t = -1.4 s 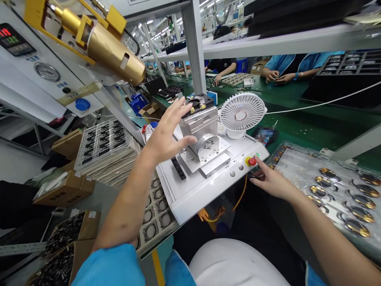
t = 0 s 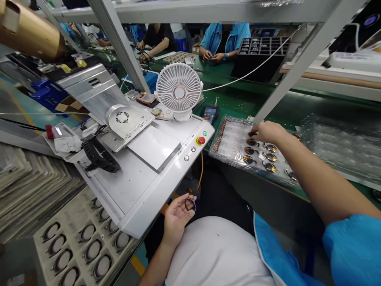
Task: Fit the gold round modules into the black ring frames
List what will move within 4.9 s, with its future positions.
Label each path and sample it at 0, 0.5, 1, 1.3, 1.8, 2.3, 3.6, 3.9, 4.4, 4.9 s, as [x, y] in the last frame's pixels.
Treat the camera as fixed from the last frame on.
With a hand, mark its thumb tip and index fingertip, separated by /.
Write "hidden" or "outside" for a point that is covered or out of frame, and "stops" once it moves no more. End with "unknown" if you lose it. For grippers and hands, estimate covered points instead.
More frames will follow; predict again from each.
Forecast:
black ring frame: [190, 204] [188, 206] [182, 223] [182, 228] [174, 224] [193, 219] [178, 210] stops
gold round module: [253, 133] [241, 139] [177, 195] [172, 203] [159, 201] [171, 189] [174, 212] [177, 211] stops
left hand: [192, 210]/[187, 196] [191, 212]/[187, 196] [181, 238]/[181, 192] [178, 246]/[177, 194] [172, 241]/[168, 193] [203, 227]/[180, 192] [185, 225]/[172, 201] [185, 225]/[171, 203] [185, 226]/[170, 204] [188, 219]/[173, 203]
right hand: [252, 136]/[253, 134] [244, 138]/[239, 137] [188, 190]/[180, 190] [185, 191]/[176, 194] [175, 146]/[182, 145] [174, 195]/[176, 195] [176, 217]/[187, 203] [179, 215]/[185, 202] [177, 213]/[184, 199] [172, 212]/[187, 206]

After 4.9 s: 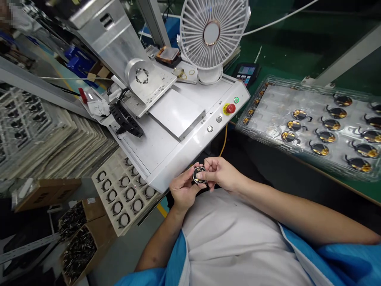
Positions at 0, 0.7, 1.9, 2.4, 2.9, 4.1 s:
black ring frame: hidden hidden outside outside outside [239, 119]
black ring frame: [101, 176] [101, 176] [101, 176] [101, 177] [37, 88] [111, 6]
left hand: [206, 186]/[193, 170] [204, 181]/[189, 162] [194, 187]/[177, 167] [106, 172]/[103, 173] outside/[27, 104] [142, 64]/[114, 2]
right hand: [192, 177]/[206, 175] [194, 120]/[207, 125] unknown

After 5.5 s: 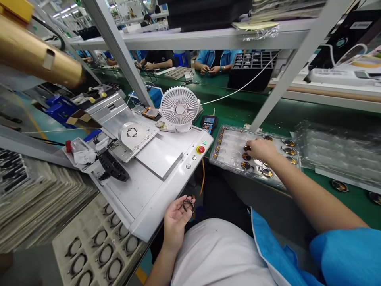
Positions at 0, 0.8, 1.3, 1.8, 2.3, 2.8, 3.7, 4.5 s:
black ring frame: [188, 206] [197, 208] [187, 220] [180, 220] [199, 221] [192, 216] [183, 215] [182, 215]
gold round module: [248, 148] [206, 174] [185, 202] [171, 194] [180, 187] [183, 192] [180, 215] [181, 214]
left hand: [189, 209]/[185, 197] [200, 219]/[194, 193] [186, 230]/[184, 196] [184, 234]/[172, 196] [205, 229]/[188, 195] [199, 225]/[193, 200] [186, 228]/[175, 207] [187, 228]/[174, 208]
right hand: [252, 149]/[249, 148] [211, 176]/[201, 172] [190, 195]/[187, 201] [180, 152]/[185, 149] [180, 189]/[180, 188] [182, 195]/[185, 192] [181, 218]/[186, 205] [179, 218]/[184, 203]

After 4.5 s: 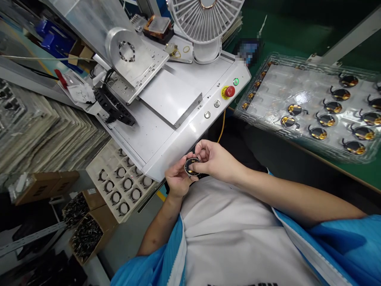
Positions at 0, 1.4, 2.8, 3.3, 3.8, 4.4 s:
black ring frame: [192, 166] [190, 156] hidden hidden hidden hidden
black ring frame: [102, 176] [102, 176] [102, 176] [101, 180] [73, 143] hidden
gold round module: [192, 166] [190, 156] hidden hidden hidden hidden
left hand: [197, 178]/[184, 159] [195, 165]/[174, 145] [152, 164]/[145, 157] [109, 176]/[107, 174] [82, 154]/[87, 153] outside
right hand: [189, 169]/[196, 155] [183, 153]/[198, 150] unknown

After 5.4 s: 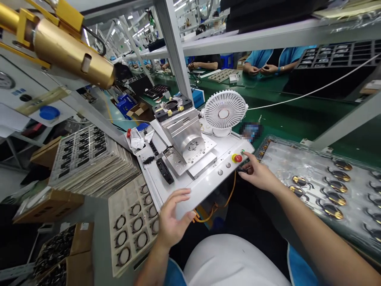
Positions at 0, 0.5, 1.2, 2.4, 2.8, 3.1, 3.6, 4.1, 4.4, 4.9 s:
black ring frame: [245, 168] [222, 208] [215, 212] [203, 214] [206, 227] [222, 228] [221, 229] [211, 218] [208, 214] [210, 217]
gold round module: [299, 181] [299, 181] [303, 178] [206, 191] [197, 194] [211, 192] [218, 195] [222, 201] [212, 213] [210, 217]
left hand: [193, 210]/[190, 198] [222, 214]/[218, 198] [217, 217]/[214, 203] [202, 226]/[204, 193] [214, 242]/[195, 198] [230, 242]/[215, 201] [227, 244]/[220, 208] [217, 232]/[207, 203] [212, 228]/[202, 204] [215, 232]/[201, 208]
right hand: [240, 172]/[242, 153] [224, 228]/[220, 195] [303, 179]/[302, 181] [214, 168]/[219, 170] [211, 173]/[219, 176] [209, 198]/[208, 197] [213, 202]/[216, 198] [216, 202]/[224, 203] [209, 218]/[219, 213] [209, 221]/[215, 210]

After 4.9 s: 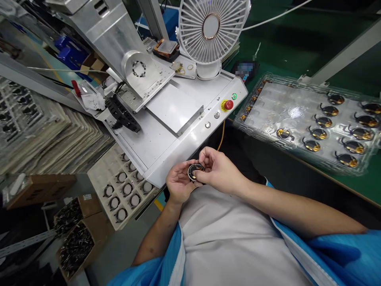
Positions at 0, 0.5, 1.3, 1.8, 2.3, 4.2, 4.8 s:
black ring frame: [196, 172] [196, 172] [189, 168] [178, 168] [186, 164] hidden hidden
black ring frame: [108, 191] [108, 191] [108, 191] [108, 191] [108, 191] [118, 154] [18, 55]
gold round module: [196, 172] [196, 172] [189, 168] [178, 168] [186, 164] hidden hidden
left hand: [201, 184]/[186, 165] [201, 183]/[186, 165] [195, 175]/[182, 162] [186, 180]/[170, 159] [196, 171]/[175, 151] [115, 164]/[117, 162] [11, 65]/[26, 83]
right hand: [195, 175]/[200, 164] [193, 175]/[199, 163] [181, 172]/[195, 167] [199, 103]/[206, 107] [182, 169]/[196, 168] unknown

